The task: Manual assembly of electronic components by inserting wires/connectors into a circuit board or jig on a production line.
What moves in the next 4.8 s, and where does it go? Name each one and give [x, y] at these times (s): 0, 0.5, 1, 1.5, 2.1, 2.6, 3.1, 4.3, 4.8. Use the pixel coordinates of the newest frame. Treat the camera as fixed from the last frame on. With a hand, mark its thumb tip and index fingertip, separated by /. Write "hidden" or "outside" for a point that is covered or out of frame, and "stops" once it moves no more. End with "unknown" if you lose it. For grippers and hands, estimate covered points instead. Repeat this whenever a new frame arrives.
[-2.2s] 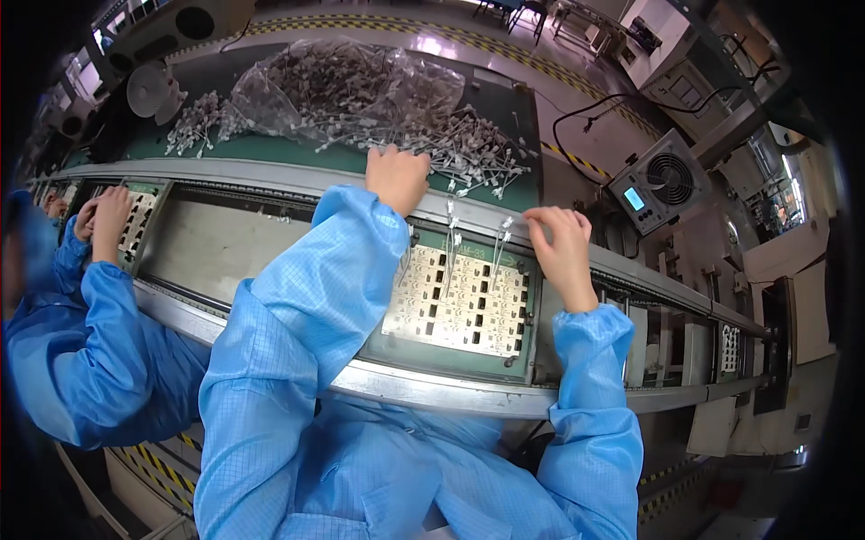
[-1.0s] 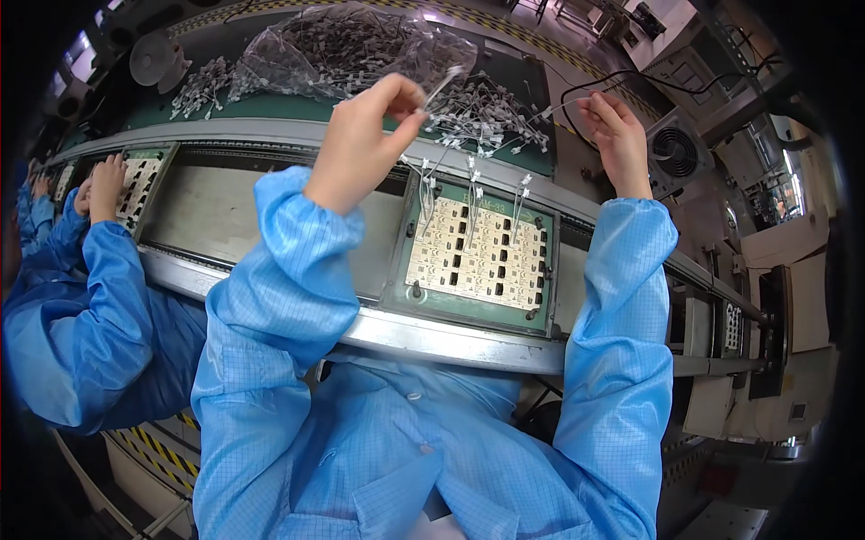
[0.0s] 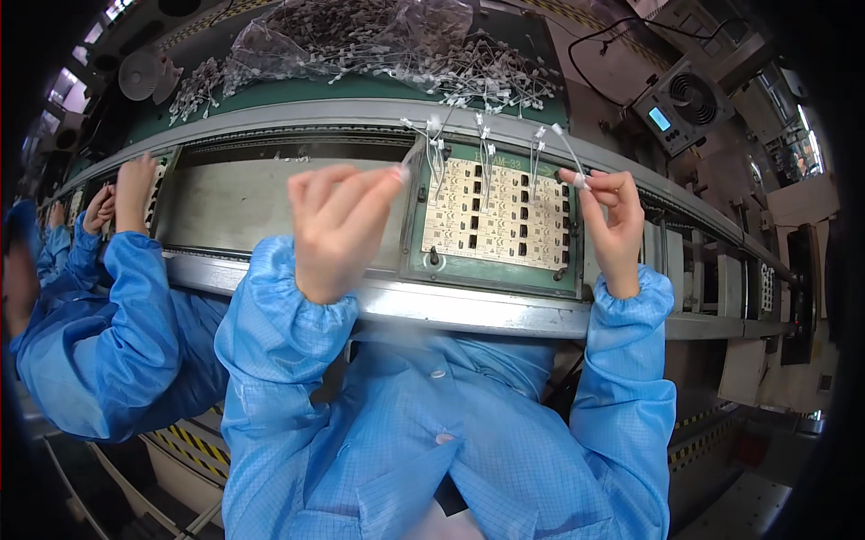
gray wire with white connectors: [412, 150] [424, 178] [428, 180] [433, 175] hidden hidden hidden hidden hidden
gray wire with white connectors: [570, 153] [565, 164] [558, 166] [561, 167] [564, 171] [538, 179] [537, 191] stops
gray wire with white connectors: hidden hidden hidden hidden [448, 121] [470, 81] [500, 160] [396, 175] [387, 197]
left hand: [388, 206]/[408, 180] [423, 222]/[426, 215] [416, 223]/[417, 214] [415, 223]/[419, 216] [432, 146]/[427, 141] [441, 108]/[438, 103] [468, 132]/[465, 133] [428, 206]/[425, 202] [428, 239]/[428, 237]
right hand: [583, 188]/[590, 186] [577, 207]/[580, 198] [574, 207]/[577, 199] [574, 207]/[577, 198] [572, 209]/[578, 207] [548, 216]/[553, 213] [542, 223]/[544, 219] [549, 223]/[542, 211] [491, 90]/[495, 78]

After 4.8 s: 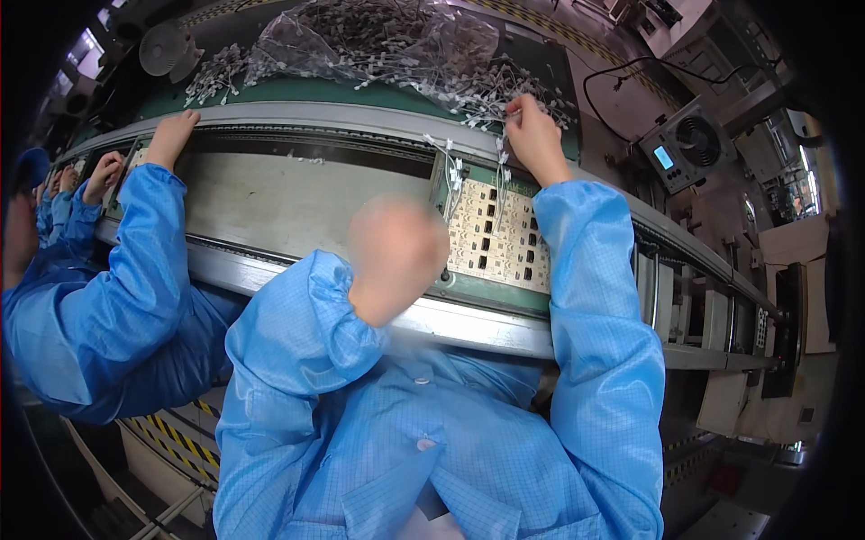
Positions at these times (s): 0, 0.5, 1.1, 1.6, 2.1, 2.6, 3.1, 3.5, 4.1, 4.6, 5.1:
gray wire with white connectors: [406, 203] [395, 222] [399, 229] [400, 231] hidden hidden hidden hidden hidden hidden hidden
gray wire with white connectors: [503, 113] [550, 53] [582, 107] [586, 179] [577, 209] [550, 244] [549, 250] [551, 252] hidden hidden hidden
gray wire with white connectors: hidden hidden hidden hidden hidden [531, 124] [487, 135] [489, 139] [484, 120] [489, 151] hidden
gray wire with white connectors: hidden hidden hidden hidden hidden hidden hidden hidden [504, 143] [520, 128] [583, 161]
left hand: [437, 251]/[438, 249] [437, 250]/[438, 245] [430, 253]/[433, 249] [426, 261]/[434, 255] [510, 167]/[507, 154] [526, 103]/[525, 100] [484, 126]/[485, 115] [483, 121]/[479, 102] [474, 117]/[474, 107] [489, 168]/[490, 163] [488, 234]/[505, 223]
right hand: [509, 118]/[514, 107] [575, 59]/[569, 54] [620, 127]/[614, 112] [619, 189]/[614, 170] [583, 240]/[583, 232] [542, 258]/[545, 254] [543, 264]/[547, 259] [551, 268]/[548, 260] [506, 156]/[509, 147] [535, 115]/[534, 119] [605, 178]/[595, 171]

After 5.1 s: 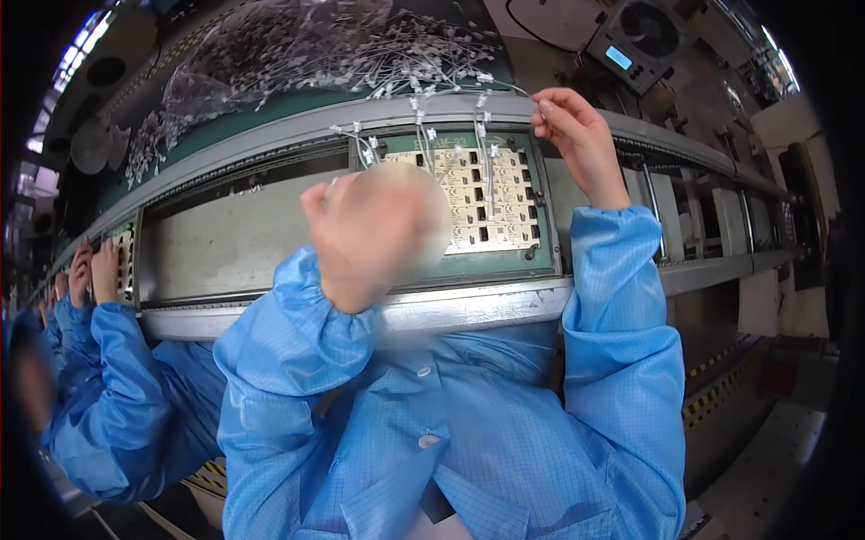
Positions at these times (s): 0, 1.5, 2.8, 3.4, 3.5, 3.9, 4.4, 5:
gray wire with white connectors: [514, 88] [529, 86] [513, 220] [514, 222] [514, 223] [517, 224] hidden hidden
gray wire with white connectors: hidden hidden [434, 79] [424, 166] [433, 181] [436, 174] [440, 193] [442, 193]
left hand: [418, 212]/[429, 197] [415, 209]/[415, 208] [436, 58]/[434, 60] [422, 194]/[416, 191] [430, 215]/[424, 208] [435, 229]/[438, 223] [437, 246]/[439, 239] [431, 241]/[433, 237]
right hand: [545, 99]/[533, 94] [546, 101]/[531, 89] [502, 231]/[505, 229] [513, 238]/[512, 233] [516, 242]/[509, 231] [521, 244]/[508, 228] [510, 189]/[510, 180] [538, 142]/[534, 138]

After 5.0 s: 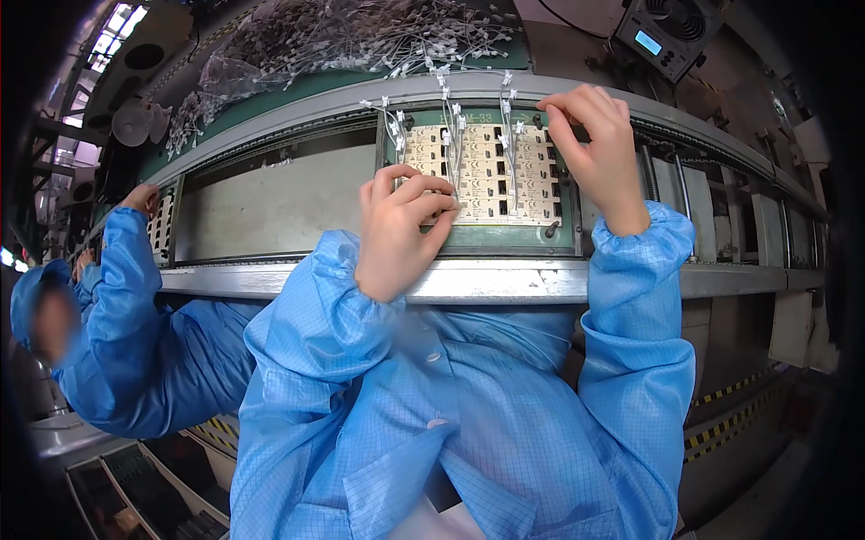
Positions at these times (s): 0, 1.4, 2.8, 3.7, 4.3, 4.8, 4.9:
left hand: [446, 212]/[448, 208] [450, 209]/[453, 203] [522, 127]/[508, 98] [501, 115]/[506, 103] [520, 127]/[519, 129] [450, 91]/[427, 88] [461, 96]/[438, 91]
right hand: [552, 112]/[549, 109] [556, 109]/[554, 108] [526, 92]/[515, 83] [547, 105]/[546, 102] [561, 114]/[552, 111] [551, 105]/[539, 101] [545, 101]/[532, 94]

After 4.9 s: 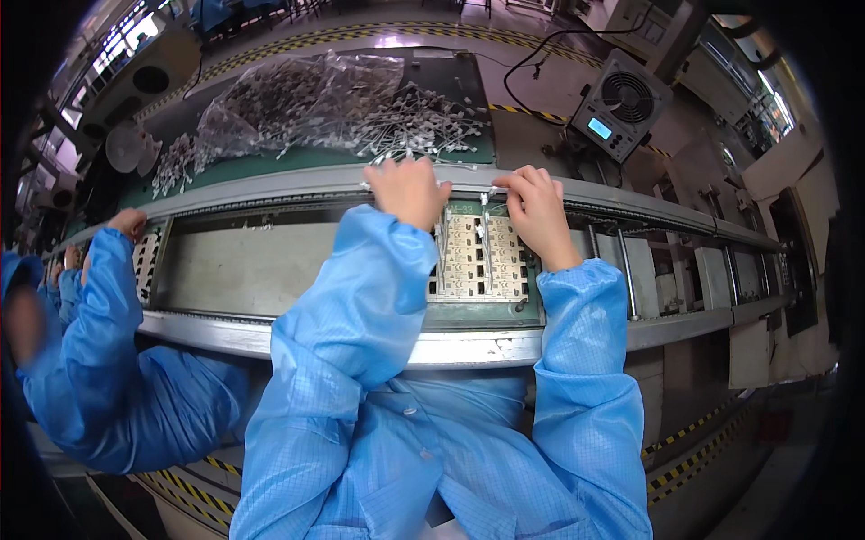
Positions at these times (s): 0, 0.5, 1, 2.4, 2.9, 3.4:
gray wire with white connectors: hidden [456, 163] [458, 166] [480, 186] [491, 188] [490, 190]
left hand: [438, 184]/[418, 177] [451, 182]/[455, 180] [439, 181]/[438, 177] [454, 198]/[476, 182] [468, 207]/[477, 197] [471, 201]/[480, 195]
right hand: [510, 192]/[499, 186] [509, 200]/[510, 197] [508, 192]/[511, 192] [498, 194]/[500, 188] [491, 191]/[499, 187] [498, 195]/[497, 186]

